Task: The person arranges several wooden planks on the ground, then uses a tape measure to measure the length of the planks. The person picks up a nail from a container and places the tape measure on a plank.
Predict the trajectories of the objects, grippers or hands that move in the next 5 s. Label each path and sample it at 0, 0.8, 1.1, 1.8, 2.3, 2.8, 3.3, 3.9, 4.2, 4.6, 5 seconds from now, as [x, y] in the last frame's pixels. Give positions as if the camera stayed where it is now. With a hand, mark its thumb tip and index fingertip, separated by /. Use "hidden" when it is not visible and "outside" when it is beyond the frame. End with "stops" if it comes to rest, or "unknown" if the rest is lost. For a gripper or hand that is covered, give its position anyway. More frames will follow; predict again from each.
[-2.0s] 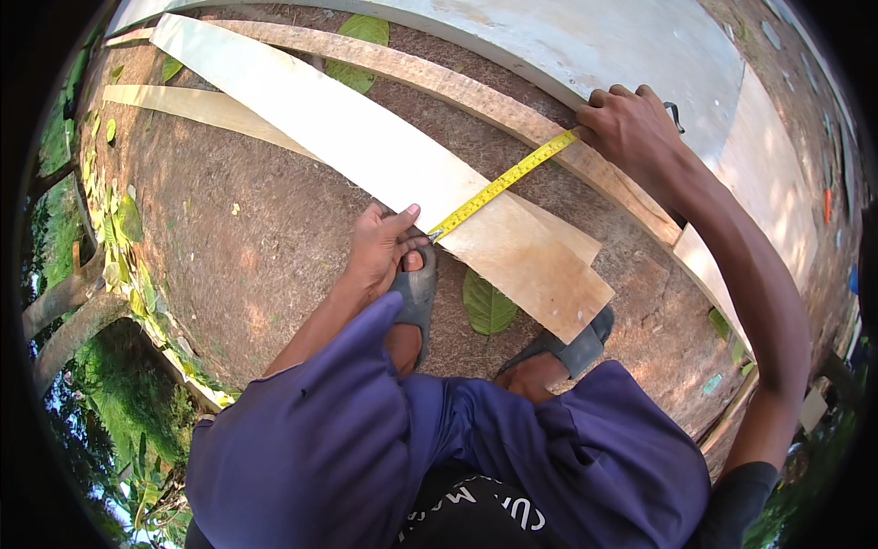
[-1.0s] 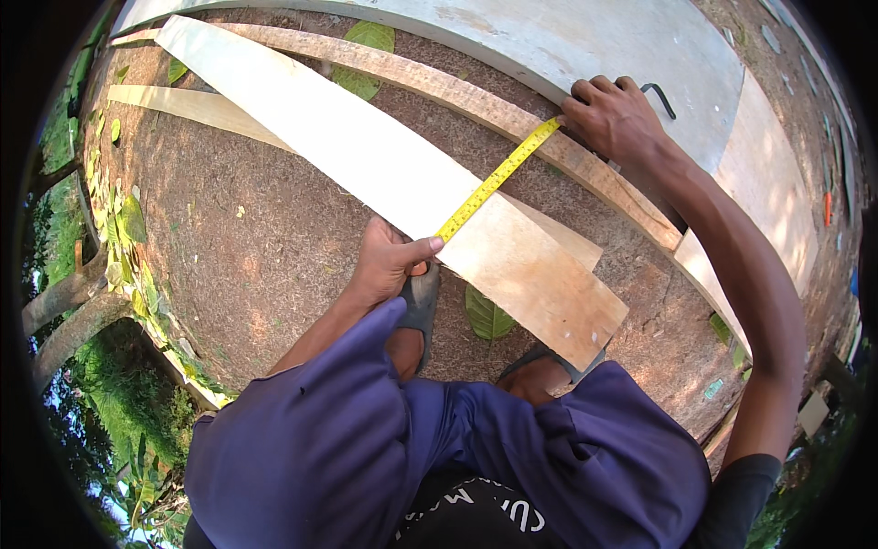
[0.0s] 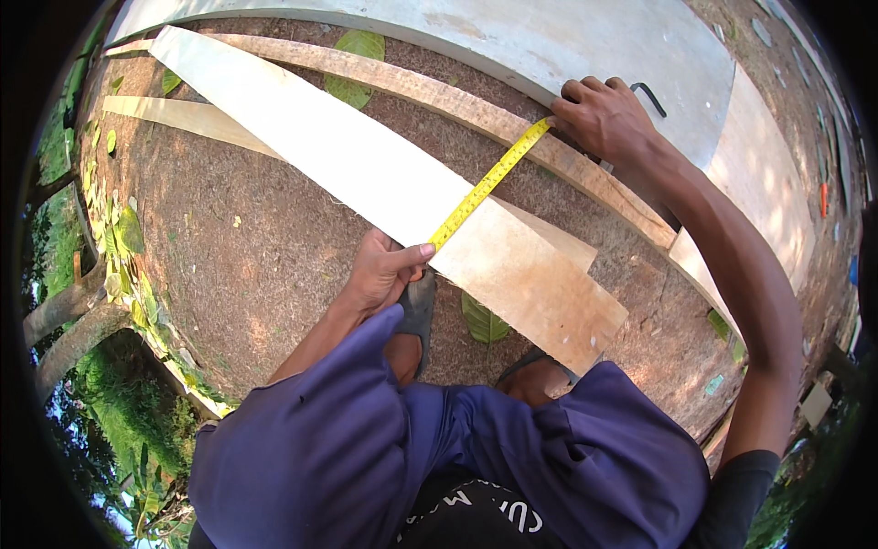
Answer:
wide pale plywood strip: [370, 172] [304, 130] [313, 145] [288, 179] [257, 193] [281, 123] [358, 53] [376, 56] [373, 53] [349, 61] [347, 65]
black and yellow tape measure: [579, 117] [547, 220] [562, 262] [541, 279] [557, 289] [563, 293] [552, 297] [548, 283] hidden hidden hidden
left hand: [432, 247]/[428, 219] [420, 217]/[432, 206] [416, 224]/[424, 200] [398, 272]/[396, 258] [413, 341]/[416, 316] [413, 260]/[421, 230] [429, 189]/[447, 164] [423, 179]/[456, 175] [415, 170]/[457, 168] [406, 158]/[448, 194] [402, 158]/[440, 201]
right hand: [565, 116]/[567, 111] [519, 252]/[532, 213] [534, 309]/[548, 264] [534, 341]/[533, 300] [535, 342]/[536, 292] [539, 339]/[537, 301] [519, 336]/[513, 300] [512, 312]/[515, 280] [508, 314]/[516, 284] [481, 344]/[503, 307] [477, 348]/[497, 309]

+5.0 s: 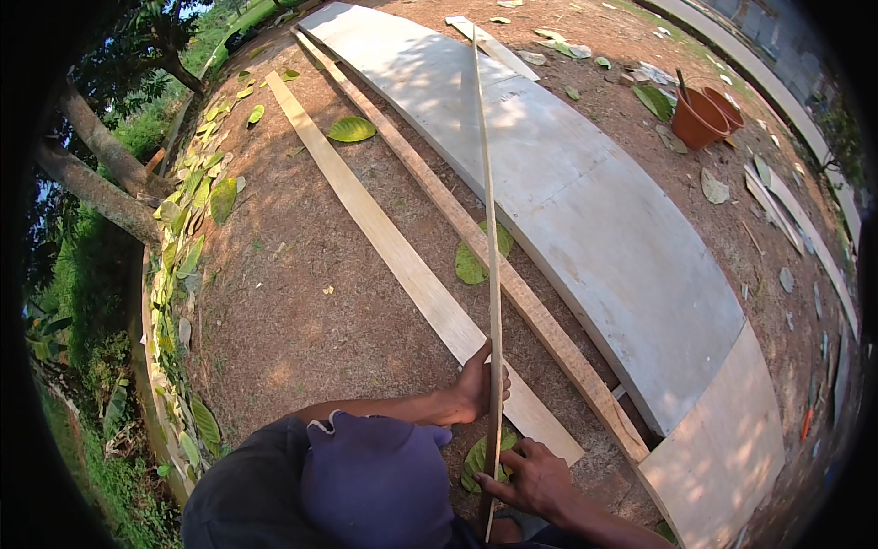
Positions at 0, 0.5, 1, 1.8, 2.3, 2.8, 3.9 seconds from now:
wide pale plywood strip: [492, 254] [494, 254] [507, 252] [509, 234] [525, 207] [538, 168] [585, 271]
left hand: [488, 335]/[499, 376] [490, 336]/[499, 375] [487, 337]/[514, 363] [493, 253]/[518, 266] [498, 215]/[516, 232] [530, 107]/[526, 153] [487, 287]/[457, 305]
right hand: [480, 481]/[502, 463] [480, 480]/[501, 463] [498, 471]/[507, 457] [517, 465]/[523, 453] [519, 455]/[536, 449] [582, 428]/[572, 425] [603, 417]/[590, 409]

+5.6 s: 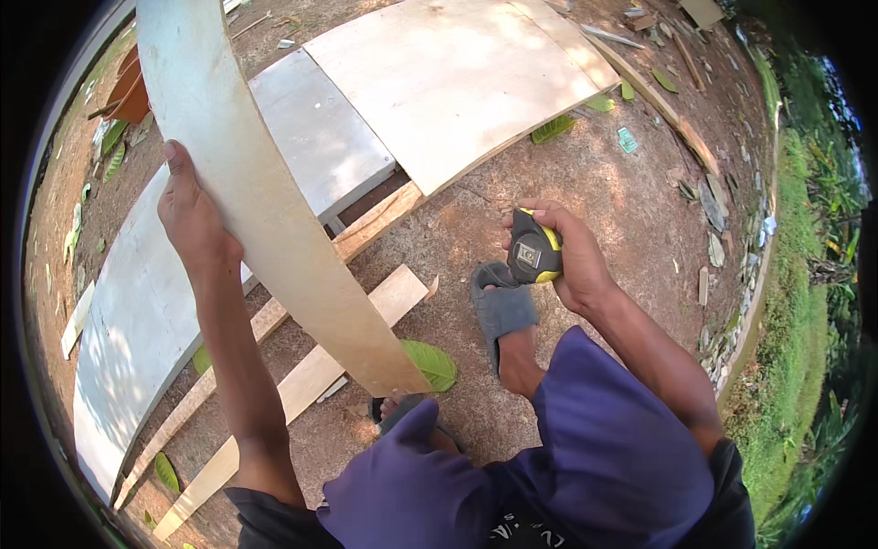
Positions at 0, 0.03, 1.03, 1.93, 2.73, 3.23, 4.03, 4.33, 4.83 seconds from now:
wide pale plywood strip: [240, 178] [249, 167] [278, 207] [325, 147] [320, 189] [171, 251] stops
black and yellow tape measure: [532, 251] [546, 253] [556, 176] [510, 90] [473, 84] stops
left hand: [176, 154]/[214, 150] [184, 133]/[226, 131] [301, 207]/[319, 204] [378, 179]/[354, 141] [406, 206]/[379, 176] [681, 356]/[647, 364] [369, 502]/[375, 488] [196, 334]/[228, 350] [146, 102]/[156, 111]
right hand: [532, 220]/[515, 210] [549, 222]/[531, 212] [532, 177]/[551, 161] [491, 93]/[503, 73] [605, 336]/[611, 342] [672, 258]/[668, 263] outside outside outside

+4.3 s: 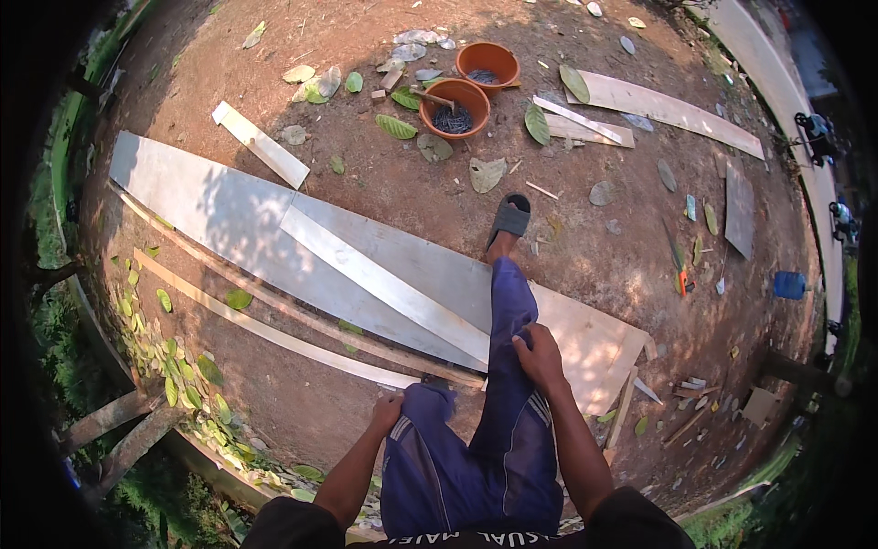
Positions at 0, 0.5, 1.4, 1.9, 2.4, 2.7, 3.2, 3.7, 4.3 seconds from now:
small metal nail: hidden hidden hidden [490, 94] [498, 84] [504, 121] [520, 312] outside outside
left hand: [400, 401]/[401, 405] [450, 227]/[448, 237] [453, 225]/[467, 242] [498, 243]/[504, 260] [517, 246]/[518, 265] [522, 249]/[523, 271] [472, 392]/[469, 369] outside outside
right hand: [516, 341]/[525, 329] [531, 247]/[538, 247] [493, 83]/[492, 82] [494, 95]/[494, 96] [495, 82]/[495, 84] [500, 82]/[500, 83] [512, 300]/[512, 291] outside outside

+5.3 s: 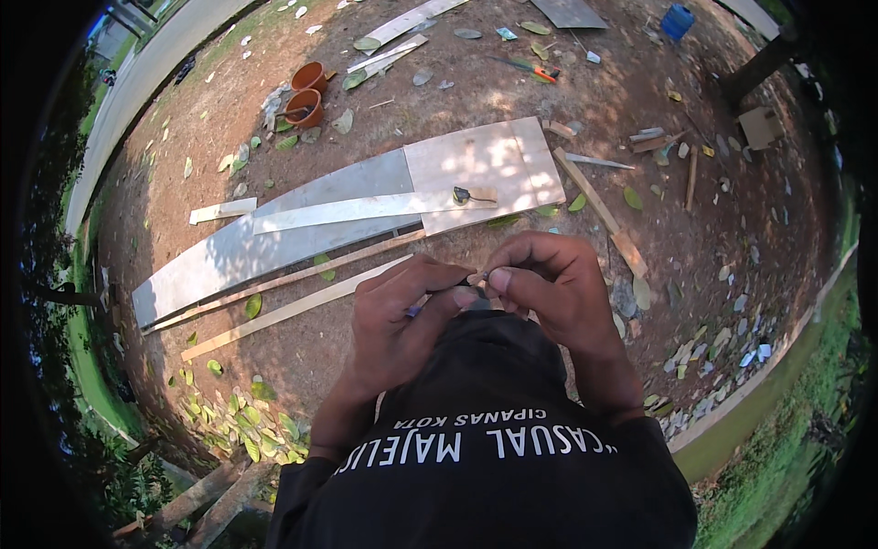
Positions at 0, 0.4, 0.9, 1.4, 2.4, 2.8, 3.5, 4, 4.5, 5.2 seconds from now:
small metal nail: [483, 283] [476, 297] [474, 308] [481, 300] [469, 304] [472, 309] [471, 308] [468, 309] [480, 310] [475, 314]
small purple pen with black tip: [436, 294] [459, 299] [460, 310] [468, 303] [458, 308] [464, 312] [460, 317] [457, 313] [473, 307] [464, 319]
left hand: [465, 291]/[467, 278] [454, 306]/[463, 296] [455, 316]/[463, 308] [463, 313]/[469, 305] [452, 311]/[467, 310] [457, 319]/[470, 315] [452, 319]/[467, 324] [449, 316]/[463, 315] [459, 305]/[469, 309] [459, 327]/[455, 318]
right hand: [496, 278]/[488, 278] [487, 293]/[480, 293] [483, 307]/[477, 304] [490, 298]/[483, 297] [479, 304]/[476, 303] [480, 311]/[480, 309] [481, 308]/[475, 308] [477, 309]/[475, 309] [478, 310]/[491, 309] [489, 321]/[477, 305]

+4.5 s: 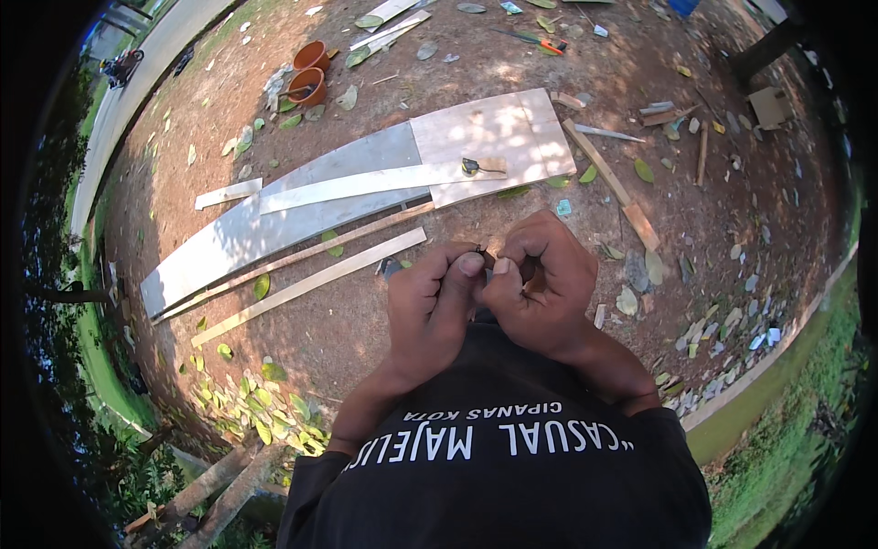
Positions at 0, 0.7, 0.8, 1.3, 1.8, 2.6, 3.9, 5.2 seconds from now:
small metal nail: [492, 259] [487, 261] [486, 262] [485, 261] [489, 259] [490, 256] [479, 268] [480, 276]
small purple pen with black tip: [484, 258] [475, 270] [474, 271] [461, 278] [466, 270] [448, 280] [441, 286] [447, 294]
left hand: [469, 255]/[480, 261] [469, 278]/[465, 269] [472, 279]/[465, 269] [477, 285]/[463, 269] [478, 280]/[469, 259] [474, 274]/[465, 263] [470, 284]/[464, 271] [467, 288]/[462, 275]
right hand: [490, 260]/[505, 258] [502, 268]/[489, 251] [501, 267]/[488, 254] [497, 265]/[489, 253] [500, 260]/[490, 252] [498, 254]/[490, 250] [489, 264]/[479, 265] [488, 269]/[480, 275]

